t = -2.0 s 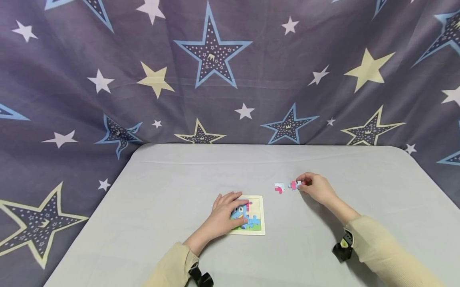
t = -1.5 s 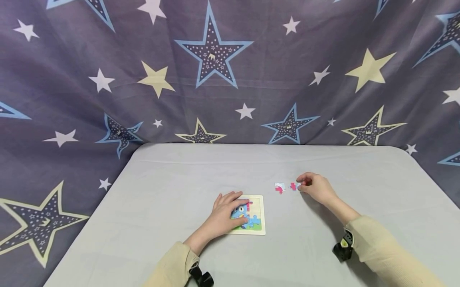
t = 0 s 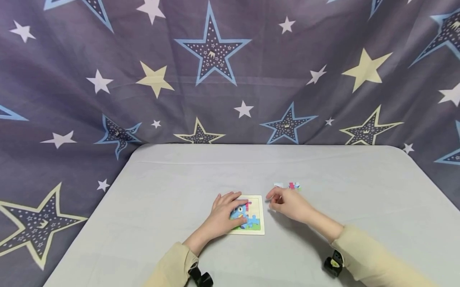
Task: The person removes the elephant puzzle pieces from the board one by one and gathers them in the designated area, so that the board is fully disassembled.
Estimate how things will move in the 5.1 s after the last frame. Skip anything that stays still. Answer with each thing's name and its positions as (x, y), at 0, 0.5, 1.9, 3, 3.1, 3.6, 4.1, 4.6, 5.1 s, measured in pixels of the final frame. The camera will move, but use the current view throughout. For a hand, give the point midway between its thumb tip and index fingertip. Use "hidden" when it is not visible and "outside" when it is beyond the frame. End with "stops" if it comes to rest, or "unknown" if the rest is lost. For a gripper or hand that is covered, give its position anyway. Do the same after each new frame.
blue and green corner puzzle piece: (254, 224) (254, 224) (254, 223) (254, 221) (255, 221) (257, 218) (264, 211) (276, 203) (287, 195)
right hand: (264, 202) (253, 213) (248, 222) (248, 221) (249, 221) (251, 219) (257, 212) (270, 201) (282, 194)

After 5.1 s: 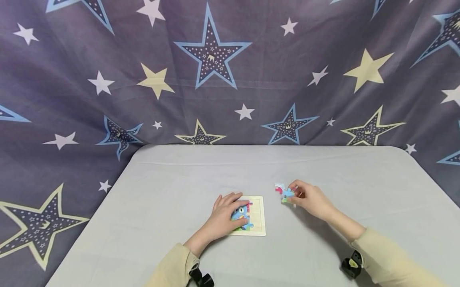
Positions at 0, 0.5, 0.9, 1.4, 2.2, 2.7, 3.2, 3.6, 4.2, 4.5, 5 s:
blue and green corner puzzle piece: (288, 196) (294, 191) (301, 188) (308, 185) stops
right hand: (283, 195) (289, 188) (296, 185) (305, 184) (306, 182) (307, 184) (307, 184) (302, 184) (279, 198) (271, 202) (256, 203)

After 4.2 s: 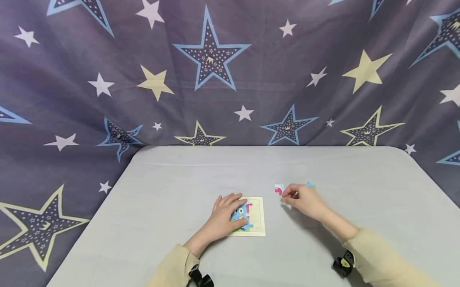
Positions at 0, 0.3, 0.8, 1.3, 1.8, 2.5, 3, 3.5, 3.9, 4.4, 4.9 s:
right hand: (278, 199) (271, 203) (255, 203) (245, 204) (241, 206) (241, 205) stops

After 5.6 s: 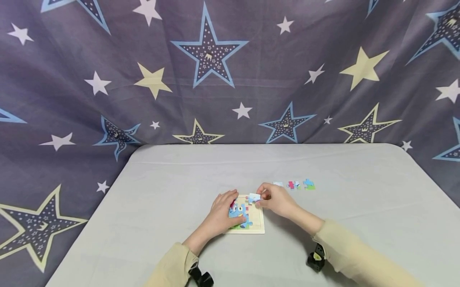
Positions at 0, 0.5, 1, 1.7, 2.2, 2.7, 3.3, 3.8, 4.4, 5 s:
pale blue puzzle piece with pink tabs: (254, 198) (262, 197) (272, 197) (280, 199) (282, 200) stops
right hand: (252, 200) (260, 196) (269, 196) (278, 196) (280, 198) (279, 199) (280, 200) (280, 200) (277, 198) (255, 205)

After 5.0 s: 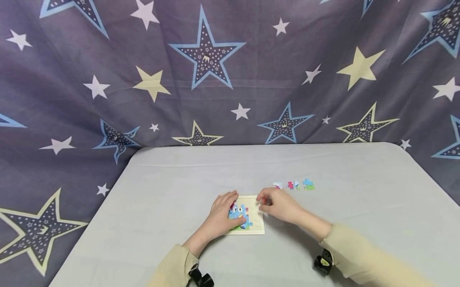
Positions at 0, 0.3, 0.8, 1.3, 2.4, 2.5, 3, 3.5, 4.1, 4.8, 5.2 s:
blue puzzle piece with elephant eye: (242, 212) (242, 212) (242, 212) (243, 212) (243, 210) (243, 210) (242, 210) (244, 210) (249, 208) (263, 205) (273, 204)
right hand: (254, 205) (246, 206) (243, 207) (241, 210) (239, 210) (240, 210) (241, 208) (242, 207) (244, 203) (259, 199) (268, 197)

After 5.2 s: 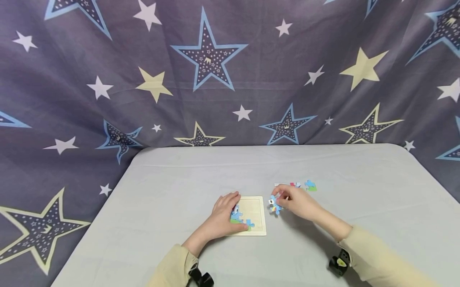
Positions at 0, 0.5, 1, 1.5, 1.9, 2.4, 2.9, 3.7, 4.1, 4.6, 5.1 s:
blue puzzle piece with elephant eye: (275, 205) (286, 204) (297, 202) (302, 201) (302, 201) (301, 200) (301, 202) (301, 202) (300, 202) (302, 201) (303, 200)
right hand: (270, 198) (282, 196) (292, 194) (297, 194) (296, 195) (295, 195) (294, 195) (295, 195) (293, 194) (279, 196) (260, 203)

